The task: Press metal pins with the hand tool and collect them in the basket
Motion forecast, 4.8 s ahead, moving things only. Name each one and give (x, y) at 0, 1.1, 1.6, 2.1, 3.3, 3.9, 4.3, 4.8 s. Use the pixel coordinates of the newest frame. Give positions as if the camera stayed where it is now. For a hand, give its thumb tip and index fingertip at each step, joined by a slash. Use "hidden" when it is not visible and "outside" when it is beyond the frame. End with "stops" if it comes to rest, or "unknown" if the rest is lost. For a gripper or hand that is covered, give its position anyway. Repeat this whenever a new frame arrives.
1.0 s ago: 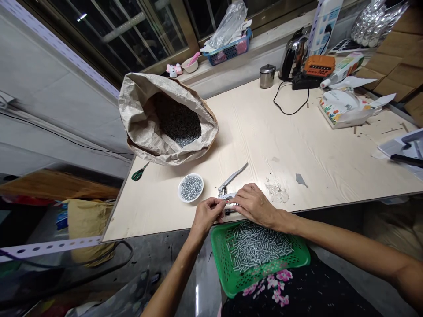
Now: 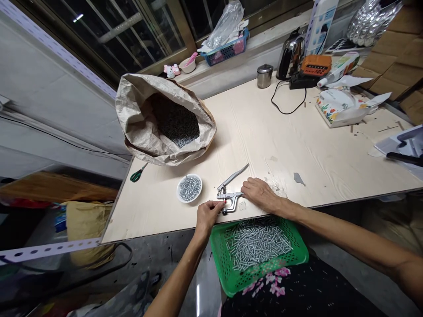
silver hand press pliers: (232, 193) (231, 195) (232, 195) (241, 192) (231, 196) stops
left hand: (225, 201)/(224, 205) (232, 209)/(223, 215) (233, 208)/(221, 215) (247, 197)/(245, 180) (222, 206)/(220, 213) (191, 178)/(192, 183) (194, 179)/(196, 181) (222, 203)/(221, 206)
right hand: (243, 192)/(246, 194) (242, 195)/(246, 195) (250, 197)/(239, 177) (254, 199)/(245, 183) (246, 193)/(247, 194) stops

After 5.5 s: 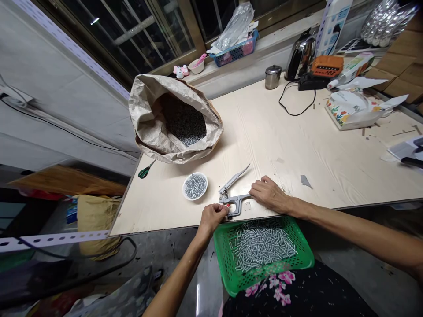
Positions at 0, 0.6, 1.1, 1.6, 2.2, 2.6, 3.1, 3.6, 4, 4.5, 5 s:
silver hand press pliers: (235, 195) (236, 196) (237, 196) (239, 197) (240, 195) (240, 196) (242, 197) (251, 191) (253, 190) (239, 197) (236, 196)
left hand: (231, 207)/(228, 214) (232, 210)/(226, 218) (232, 210)/(227, 216) (233, 211)/(228, 216) (233, 211)/(229, 217) (234, 211)/(229, 217) (232, 210)/(228, 218) (253, 199)/(253, 180) (256, 192)/(253, 195) (224, 197)/(222, 205) (225, 205)/(224, 211)
right hand: (252, 191)/(254, 196) (250, 194)/(253, 196) (251, 195)/(253, 197) (239, 178)/(241, 181) (252, 205)/(240, 176) (252, 202)/(245, 181) (256, 202)/(252, 187) (262, 202)/(255, 185) (257, 190)/(260, 193) (258, 198)/(253, 189) (252, 194)/(254, 197)

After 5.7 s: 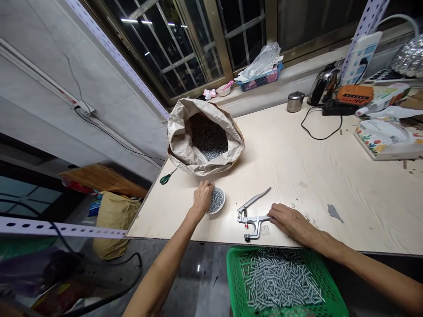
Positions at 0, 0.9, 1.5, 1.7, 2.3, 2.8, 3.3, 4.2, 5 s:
small metal pin: hidden (220, 200) (233, 219) (222, 214) (213, 212) (240, 221) (246, 228) stops
left hand: (211, 187)/(214, 187) (223, 200)/(221, 199) (238, 220)/(232, 223) (224, 214)/(222, 216) (215, 211)/(213, 210) (243, 223)/(241, 226) (248, 227)/(245, 231) (253, 233)/(245, 238) (252, 228)/(244, 236)
right hand: (272, 216)/(273, 222) (260, 213)/(255, 205) (233, 214)/(236, 220) (223, 209)/(223, 213) (215, 195)/(211, 188) (271, 219)/(272, 221) (275, 219)/(274, 226) (272, 221)/(273, 226) (275, 224)/(271, 208)

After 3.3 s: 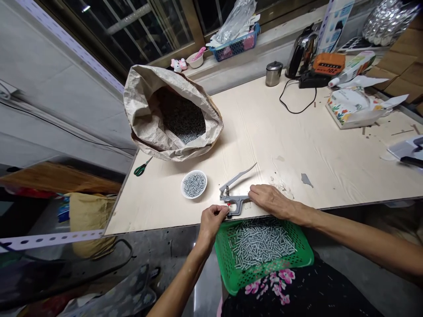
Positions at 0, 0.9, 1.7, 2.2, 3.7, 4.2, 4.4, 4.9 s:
silver hand press pliers: (235, 195) (240, 197) (241, 196) (258, 188) (235, 191) stops
left hand: (230, 207)/(228, 210) (235, 211)/(228, 217) (234, 207)/(227, 215) (254, 193)/(255, 185) (216, 210)/(216, 219) (182, 187)/(184, 188) (194, 184)/(195, 185) (188, 185)/(191, 186)
right hand: (255, 195)/(254, 201) (252, 197)/(254, 201) (255, 199)/(251, 185) (259, 192)/(256, 185) (251, 191)/(252, 195) stops

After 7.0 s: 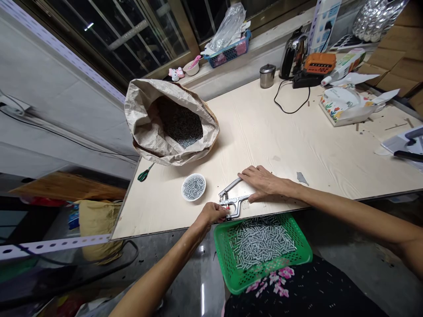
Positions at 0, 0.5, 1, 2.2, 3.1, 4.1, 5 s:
silver hand press pliers: (234, 196) (243, 192) (243, 189) (233, 193) (233, 192) (229, 189) (233, 192)
left hand: (234, 210)/(225, 215) (246, 200)/(245, 183) (243, 195)/(244, 188) (195, 185)/(199, 185) (198, 187)/(199, 189) (228, 200)/(226, 205) (232, 202)/(226, 207)
right hand: (248, 200)/(239, 180) (250, 200)/(244, 187) (247, 192)/(246, 188) (245, 189)/(244, 191) (244, 189)/(244, 191) (231, 204)/(226, 193) (241, 168)/(239, 171)

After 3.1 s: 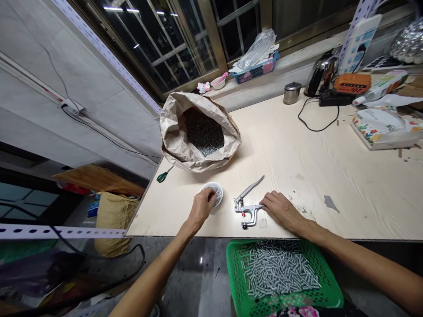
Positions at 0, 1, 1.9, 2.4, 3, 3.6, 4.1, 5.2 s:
silver hand press pliers: (250, 205) (247, 201) (250, 205) (252, 206) (254, 206) (254, 207) (255, 209) (260, 212)
small metal pin: hidden (244, 214) (245, 218) (244, 218) (244, 218) (247, 220) (249, 224) (250, 225)
left hand: (216, 196)/(216, 198) (248, 214)/(243, 219) (250, 216)/(242, 221) (248, 216)/(243, 222) (249, 217)/(244, 220) (252, 220)/(248, 224) (253, 221)/(248, 226) (253, 225)/(249, 231)
right hand: (263, 204)/(262, 207) (249, 218)/(244, 206) (260, 181)/(258, 183) (268, 177)/(265, 182) (272, 178)/(267, 183) (267, 176)/(264, 183) (267, 179)/(265, 186) (276, 223)/(275, 201)

